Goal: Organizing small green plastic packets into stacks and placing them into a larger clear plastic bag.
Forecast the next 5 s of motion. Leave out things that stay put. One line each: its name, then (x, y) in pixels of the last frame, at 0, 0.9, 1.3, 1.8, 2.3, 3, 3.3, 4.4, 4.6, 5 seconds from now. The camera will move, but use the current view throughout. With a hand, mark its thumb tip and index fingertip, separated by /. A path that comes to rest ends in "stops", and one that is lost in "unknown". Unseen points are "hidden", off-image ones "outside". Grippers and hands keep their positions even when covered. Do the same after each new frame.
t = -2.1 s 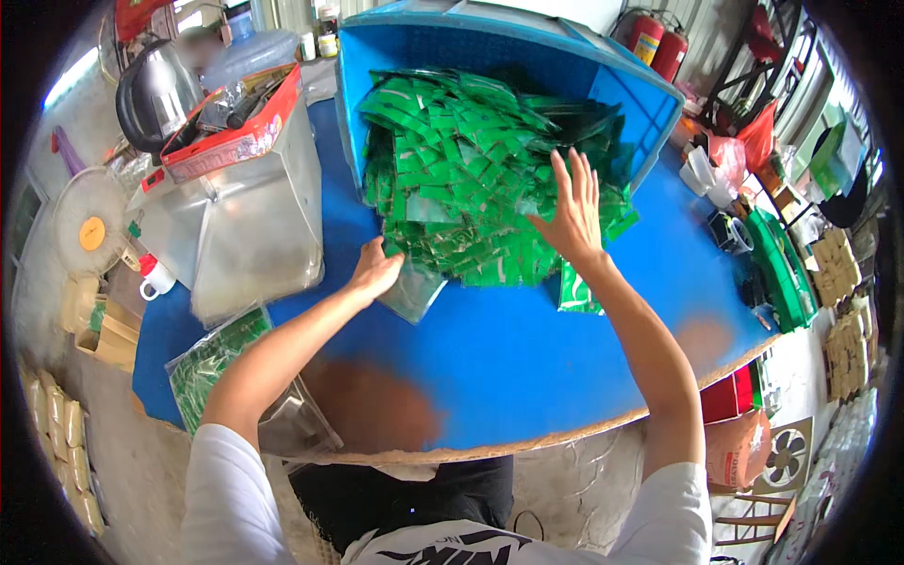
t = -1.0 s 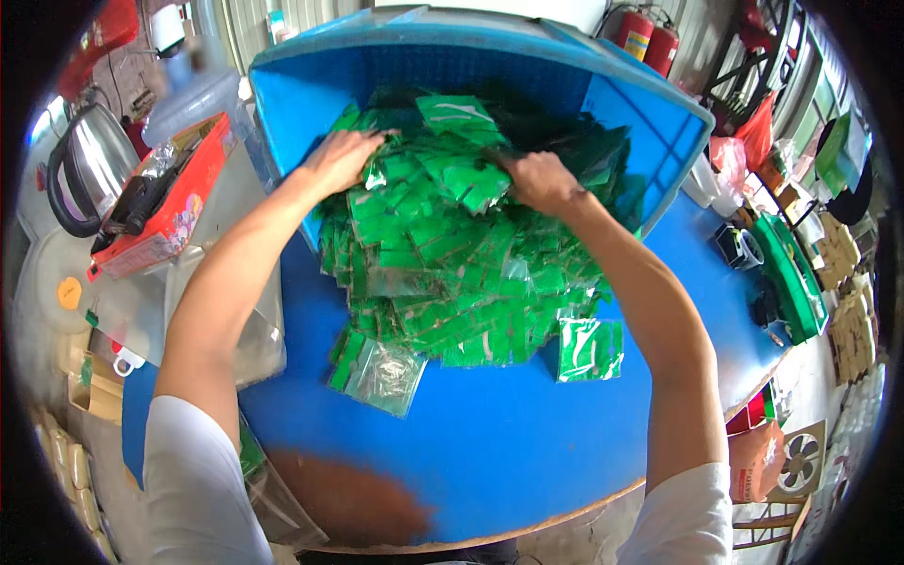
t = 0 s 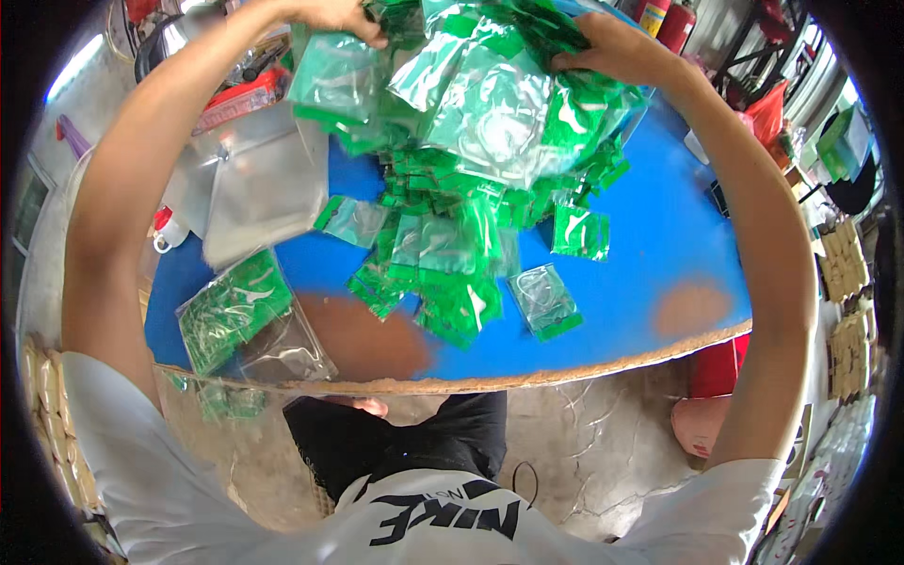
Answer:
stack of green packets: hidden hidden hidden hidden hidden (434, 369) (406, 363) (379, 386) (394, 393) (340, 378)
loose heap of green packets: (459, 92) (433, 250) (453, 238) (454, 224) (432, 245) stops
small green and clear packet: hidden (554, 314) (554, 314) (554, 314) (554, 314) (554, 314) (535, 356) hidden hidden hidden
small green and clear packet: hidden hidden hidden (465, 302) (465, 302) (465, 302) (465, 302) (505, 323) (496, 355) hidden
left hand: (371, 47)/(380, 38) (388, 254)/(350, 215) (434, 278)/(407, 202) (410, 271)/(386, 201) (436, 375)/(432, 368) (426, 390)/(430, 372) (413, 390)/(411, 378) (384, 404)/(388, 391) (398, 419)/(402, 400) (354, 404)/(355, 386)
right hand: (554, 68)/(562, 51) (457, 238)/(495, 194) (445, 231)/(483, 185) (469, 210)/(516, 184) (474, 356)/(504, 298) (477, 378)/(502, 345) (533, 391)/(543, 369) (480, 386)/(491, 347) (509, 376)/(513, 364) (396, 336)/(411, 316)

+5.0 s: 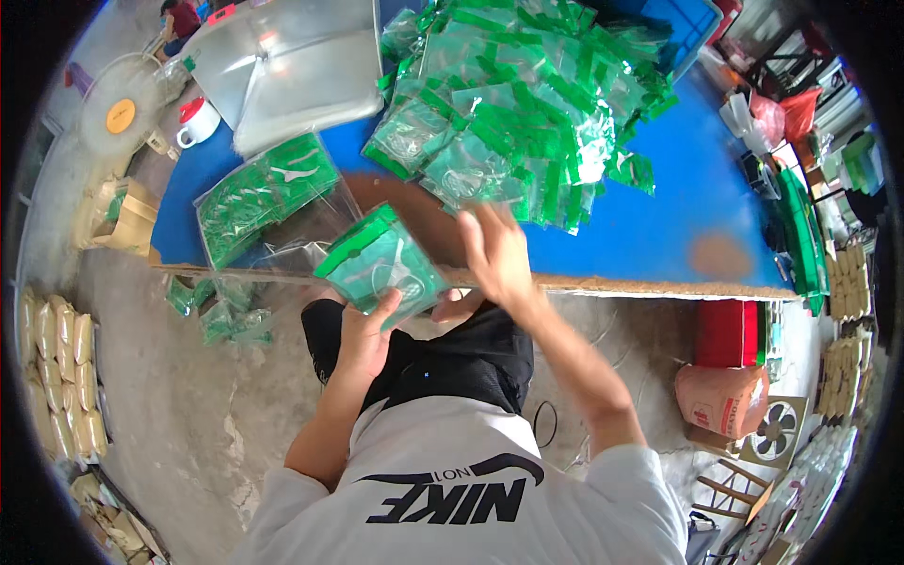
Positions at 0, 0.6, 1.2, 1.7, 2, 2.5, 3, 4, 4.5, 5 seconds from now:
stack of green packets: (381, 266) (374, 275) (394, 276) (387, 270) (375, 288) (390, 280) (400, 279) (373, 300) (381, 294) (379, 290)
small green and clear packet: (466, 171) (444, 205) hidden hidden hidden hidden hidden hidden hidden hidden
small green and clear packet: hidden hidden hidden (471, 168) (438, 209) (432, 242) hidden hidden hidden hidden
small green and clear packet: hidden hidden hidden hidden hidden hidden hidden (523, 196) (450, 255) hidden
left hand: (395, 295)/(395, 278) (381, 301)/(382, 286) (400, 309)/(400, 287) (402, 304)/(396, 277) (392, 316)/(384, 292) (399, 311)/(400, 286) (393, 317)/(396, 291) (373, 338)/(394, 300) (371, 337)/(380, 302) (385, 335)/(391, 297)
right hand: (457, 216)/(468, 205) (439, 254)/(444, 217) (448, 269)/(454, 225) (459, 247)/(451, 254) (441, 261)/(441, 230) (442, 266)/(447, 249) (446, 242)/(465, 218) (461, 284)/(456, 265) (464, 295)/(468, 258) (448, 189)/(480, 165)

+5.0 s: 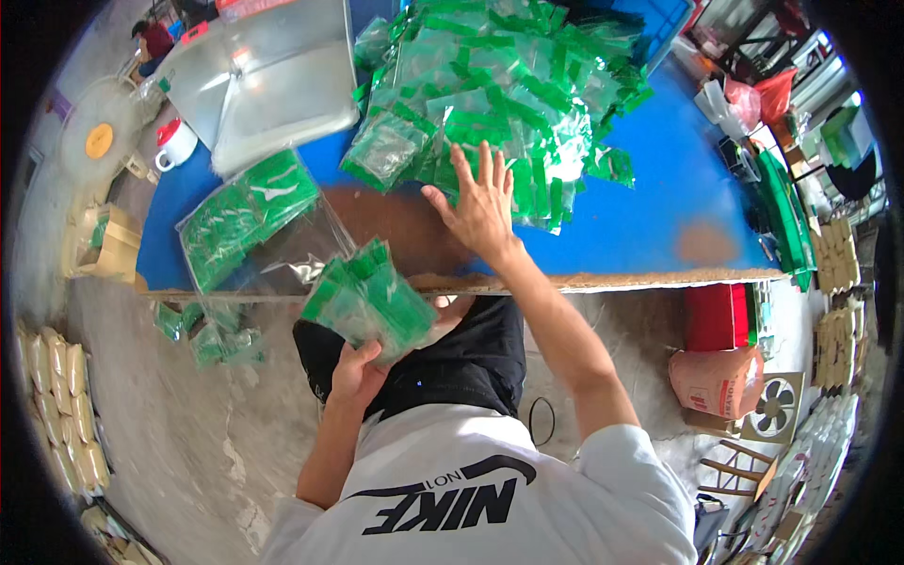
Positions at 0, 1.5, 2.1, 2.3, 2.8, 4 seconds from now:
stack of green packets: (367, 302) (393, 294) (367, 317) (379, 293) stops
small green and clear packet: hidden (456, 172) (438, 246) hidden hidden hidden
left hand: (377, 347)/(380, 309) (386, 332)/(392, 302) (361, 355)/(385, 323) (368, 331)/(385, 304) (376, 337)/(379, 305) (366, 349)/(375, 308)
right hand: (429, 198)/(459, 171) (434, 293)/(446, 290) (451, 270)/(451, 257) (434, 269)/(434, 284) (433, 265)/(437, 265) (429, 243)/(418, 246)

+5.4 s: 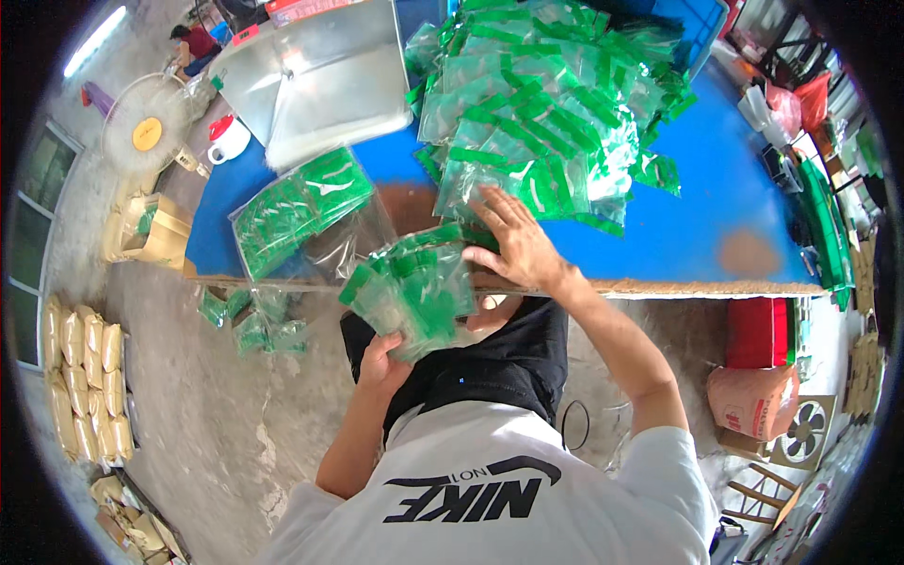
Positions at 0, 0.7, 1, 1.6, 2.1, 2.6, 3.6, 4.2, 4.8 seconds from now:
stack of green packets: (411, 292) (409, 295) (393, 295) (407, 295) (416, 292) (401, 294) (416, 300) (455, 212) (456, 208)
small green and clear packet: (554, 188) (554, 188) (554, 188) (517, 211) (486, 242) hidden hidden hidden hidden
left hand: (398, 338)/(409, 306) (412, 315)/(422, 297) (417, 326)/(412, 296) (404, 335)/(404, 305) (400, 328)/(433, 295) (392, 341)/(404, 306) (424, 336)/(426, 301) (459, 254)/(423, 187) (464, 259)/(413, 175)
right hand: (471, 255)/(475, 207) (449, 262)/(449, 282) (458, 236)/(416, 262) (479, 264)/(499, 227) (508, 258)/(506, 249) (483, 208)/(497, 180) (465, 297)/(502, 223) (458, 263)/(486, 184) (461, 257)/(480, 196)

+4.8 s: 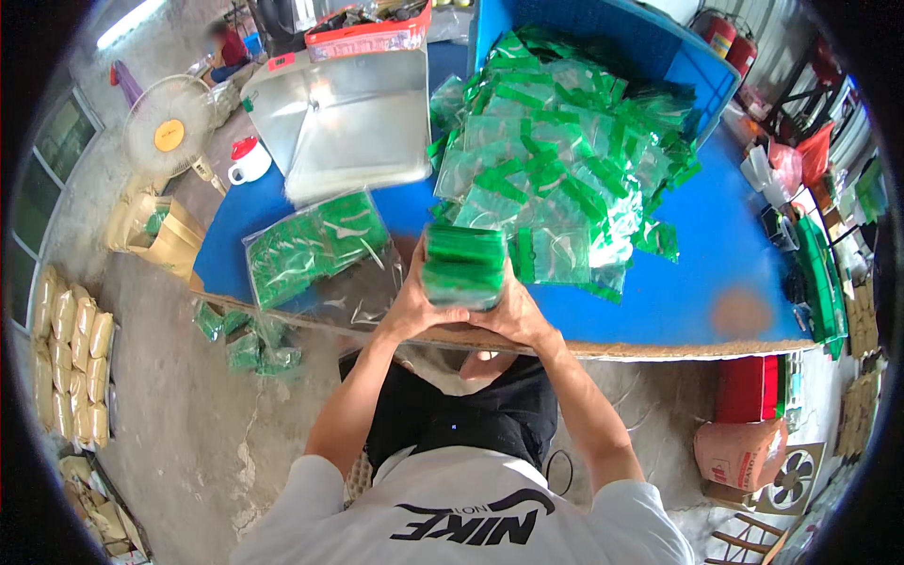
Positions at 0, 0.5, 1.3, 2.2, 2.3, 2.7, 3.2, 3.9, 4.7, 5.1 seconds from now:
stack of green packets: (465, 266) (466, 285) (472, 310) (484, 277) (479, 282) (476, 284) (473, 282) (485, 318) (482, 333) (433, 336)
left hand: (468, 316)/(427, 229) (469, 340)/(471, 288) (478, 341)/(480, 290) (468, 310)/(443, 251) (463, 321)/(438, 250) (466, 330)/(432, 239) (464, 324)/(437, 245) (473, 349)/(434, 252) (392, 314)/(374, 267) (329, 327)/(336, 287)
right hand: (465, 313)/(488, 255) (476, 340)/(503, 279) (491, 339)/(519, 265) (499, 315)/(531, 240) (489, 318)/(518, 242) (481, 317)/(499, 268) (479, 315)/(490, 266) (485, 346)/(500, 278) (489, 325)/(486, 305) (439, 317)/(438, 307)

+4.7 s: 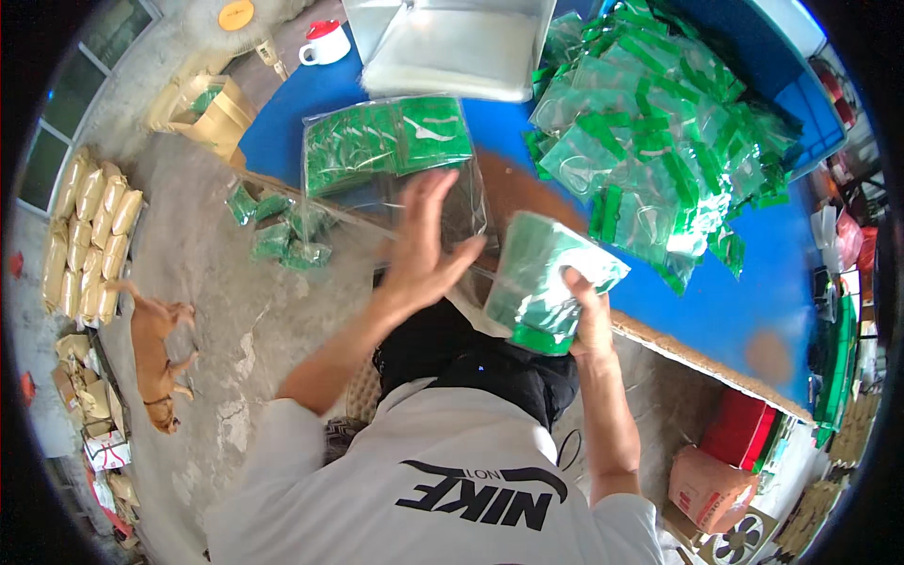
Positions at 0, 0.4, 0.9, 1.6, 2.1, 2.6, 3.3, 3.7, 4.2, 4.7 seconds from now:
large clear plastic bag of packets: (391, 169) (391, 169) (391, 169) (391, 169) (410, 165) (398, 178) (443, 207) (488, 222) (497, 211) (496, 218)
stack of green packets: (549, 281) (498, 269) (501, 271) (472, 285) (471, 255) (458, 244) (452, 199) (480, 201) (451, 218) (467, 219)
left hand: (458, 234)/(454, 179) (380, 232)/(401, 191) (380, 236)/(406, 190) (399, 205)/(409, 185) (438, 168)/(436, 159) (474, 181)/(469, 176) (570, 176)/(559, 171) (424, 152)/(424, 136) (452, 202)/(433, 163) (469, 155)/(464, 136)
right hand: (563, 275)/(559, 253) (513, 251)/(508, 240) (510, 257)/(512, 242) (465, 267)/(469, 251) (481, 224)/(473, 220) (472, 198)/(456, 194) (561, 199)/(510, 169) (515, 171)/(493, 167) (488, 178)/(479, 199) (531, 172)/(534, 195)

